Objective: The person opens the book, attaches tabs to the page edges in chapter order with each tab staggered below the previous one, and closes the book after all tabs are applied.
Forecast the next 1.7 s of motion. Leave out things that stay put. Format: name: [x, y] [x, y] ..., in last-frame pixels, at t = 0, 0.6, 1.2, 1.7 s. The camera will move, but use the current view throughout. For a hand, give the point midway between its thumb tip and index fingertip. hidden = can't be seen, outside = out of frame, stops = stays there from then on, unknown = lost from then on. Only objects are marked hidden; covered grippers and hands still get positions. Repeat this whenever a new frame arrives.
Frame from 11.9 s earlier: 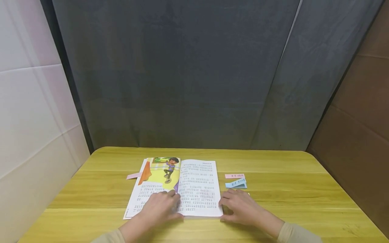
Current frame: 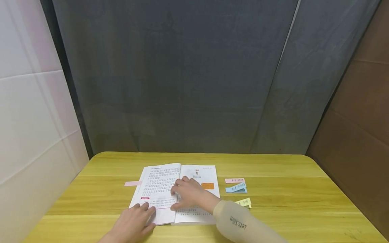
right hand: [164, 201] [164, 207] [164, 213] [167, 210]

